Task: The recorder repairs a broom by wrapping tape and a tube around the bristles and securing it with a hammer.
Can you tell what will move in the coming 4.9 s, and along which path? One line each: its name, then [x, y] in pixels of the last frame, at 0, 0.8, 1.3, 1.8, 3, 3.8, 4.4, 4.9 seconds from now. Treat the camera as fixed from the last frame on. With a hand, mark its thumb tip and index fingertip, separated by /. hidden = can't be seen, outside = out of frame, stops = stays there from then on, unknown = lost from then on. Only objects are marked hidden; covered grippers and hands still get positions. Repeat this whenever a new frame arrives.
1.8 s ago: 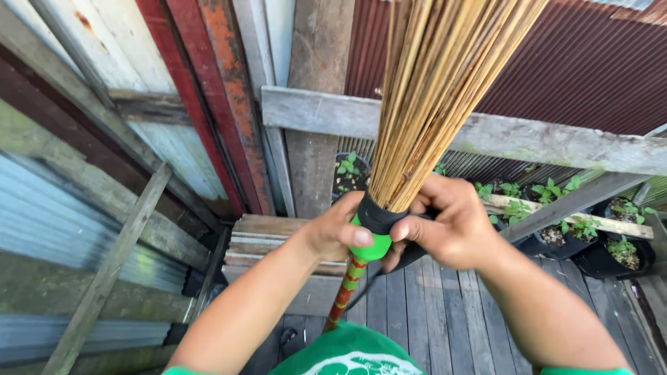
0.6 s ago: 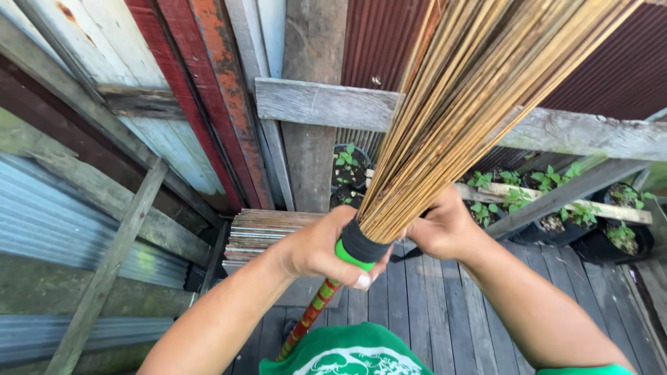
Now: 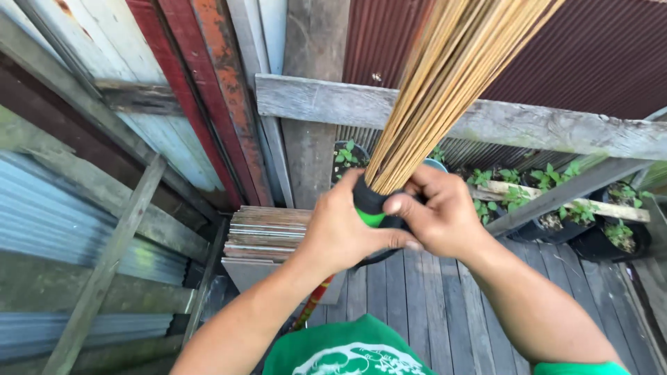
stick broom with red and green handle: [396, 161] [392, 190] [414, 174] [378, 175] [385, 187] [383, 197] [399, 166] [397, 193]
black rubber strip: [375, 203] [367, 234] [382, 218] [387, 222] [380, 230] [373, 243] [383, 207] [373, 233]
left hand: [412, 238]/[377, 180] [343, 270]/[379, 257] [396, 223]/[388, 185] [393, 250]/[392, 215] [398, 239]/[397, 200] [365, 273]/[389, 253] [401, 222]/[398, 198] [391, 262]/[393, 239]
right hand: [386, 202]/[384, 181] [384, 244]/[370, 190] [380, 225]/[384, 197] [409, 212]/[419, 206] [393, 236]/[398, 207] [398, 226]/[394, 209] [411, 202]/[414, 194] [405, 220]/[407, 220]

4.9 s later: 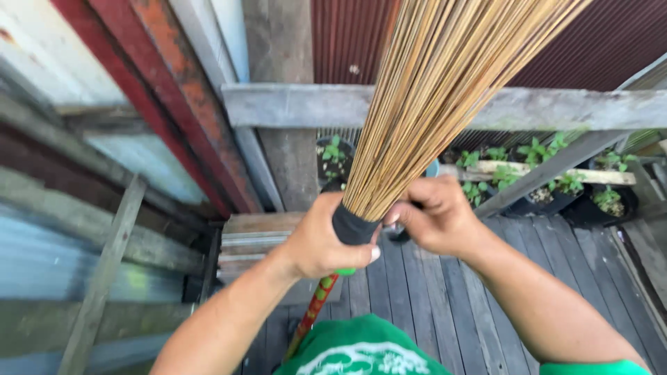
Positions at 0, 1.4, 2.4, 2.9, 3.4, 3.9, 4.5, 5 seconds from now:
stick broom with red and green handle: [375, 185] [369, 201] [334, 160] [325, 190] [342, 202] [359, 186] [332, 189] [334, 188]
black rubber strip: [354, 228] [349, 245] [351, 215] [332, 231] [352, 255] [357, 217] [332, 242] [342, 233]
left hand: [374, 256]/[375, 232] [366, 276]/[370, 248] [370, 160]/[358, 152] [360, 168]/[346, 158] [361, 222]/[355, 200] [361, 155]/[354, 97] [363, 191]/[351, 178] [353, 201]/[354, 173]
right hand: [386, 212]/[388, 212] [378, 224]/[370, 209] [339, 215]/[346, 173] [373, 233]/[384, 224] [363, 220]/[362, 210] [369, 201]/[364, 200] [382, 233]/[396, 230] [364, 200]/[369, 202]

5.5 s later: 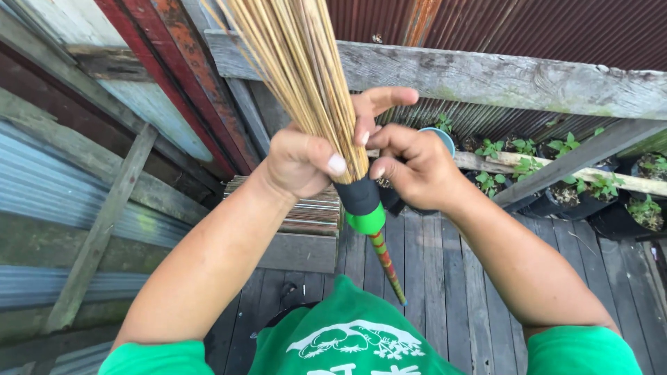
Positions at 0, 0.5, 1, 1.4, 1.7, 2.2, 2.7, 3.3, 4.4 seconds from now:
stick broom with red and green handle: [345, 156] [356, 156] [401, 131] [416, 127] [408, 132] [351, 132] [329, 157] [324, 191] outside
black rubber strip: [360, 196] [358, 191] [368, 165] [383, 167] [370, 169] [324, 163] [312, 203] [296, 221] outside
left hand: [333, 165]/[358, 143] [337, 132]/[427, 97] [369, 38]/outside [403, 188]/[389, 99] [373, 182]/[372, 104] [327, 180]/[324, 149] [287, 224]/[306, 197] [243, 225]/[299, 235] outside
right hand: [368, 168]/[370, 158] [379, 168]/[375, 122] [391, 162]/[395, 122] [410, 154]/[412, 121] [394, 162]/[398, 138] [365, 173]/[371, 178] [351, 189]/[353, 196] [311, 240]/[317, 207] outside

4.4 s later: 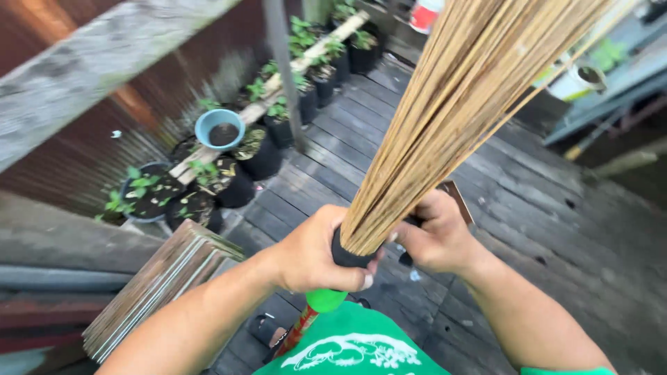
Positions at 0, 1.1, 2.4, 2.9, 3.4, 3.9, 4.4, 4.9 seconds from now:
stick broom with red and green handle: [373, 219] [441, 185] [408, 200] [401, 222] [412, 207] [415, 211] [412, 212] [407, 203]
black rubber strip: [351, 253] [403, 208] [375, 214] [364, 240] [376, 223] [383, 219] [387, 225] [391, 232]
left hand: [366, 278]/[383, 248] [412, 231]/[421, 201] [380, 234]/[396, 212] [348, 261]/[373, 253] [368, 251]/[399, 241] [385, 233]/[400, 205] [385, 241]/[394, 209] [393, 239]/[393, 215]
right hand: [384, 230]/[377, 218] [439, 230]/[446, 206] [403, 237]/[406, 220] [412, 231]/[406, 227] [393, 230]/[396, 210] [399, 236]/[407, 213] [404, 257]/[408, 275] [414, 295]/[412, 313]

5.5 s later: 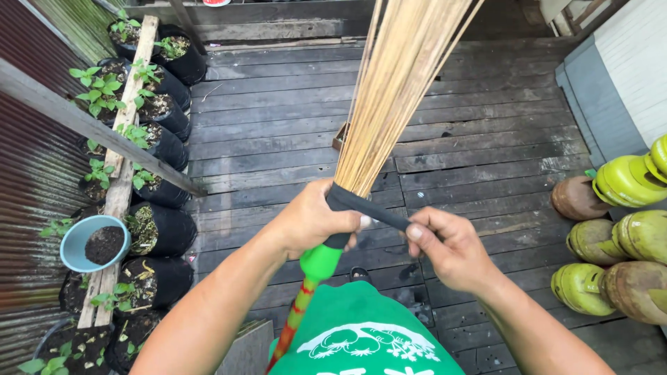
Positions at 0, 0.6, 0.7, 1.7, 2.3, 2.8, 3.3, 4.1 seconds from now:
stick broom with red and green handle: [354, 179] [371, 189] [373, 194] [391, 200] [426, 241] [406, 214] [372, 183] [377, 180]
black rubber strip: [356, 206] [352, 228] [354, 233] [358, 218] [382, 264] [369, 231] [356, 198] [367, 197]
left hand: [364, 226]/[363, 211] [333, 179]/[375, 218] [340, 191]/[363, 214] [370, 231]/[344, 221] [391, 267]/[383, 278] [374, 246]/[371, 254] [360, 194]/[348, 207] [368, 173]/[351, 199]
right hand: [410, 231]/[407, 242] [378, 210]/[361, 187] [379, 213]/[363, 200] [365, 211]/[371, 231] [357, 231]/[362, 248] [353, 230]/[362, 246] [364, 211]/[370, 229] [411, 211]/[411, 222]

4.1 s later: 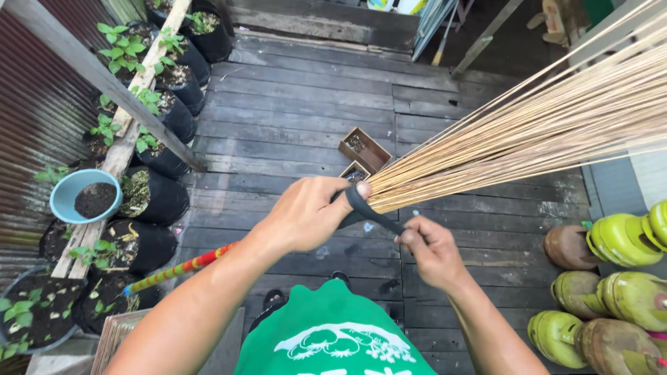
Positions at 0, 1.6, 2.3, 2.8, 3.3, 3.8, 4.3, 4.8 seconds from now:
stick broom with red and green handle: [377, 195] [204, 317] hidden hidden [259, 281] [345, 189] [326, 207] [334, 185]
black rubber strip: [365, 209] [393, 283] hidden hidden hidden [338, 225] [326, 245] [333, 241]
left hand: [368, 186]/[348, 208] [370, 303]/[365, 305] unknown
right hand: [406, 232]/[404, 242] [386, 292]/[395, 289] unknown

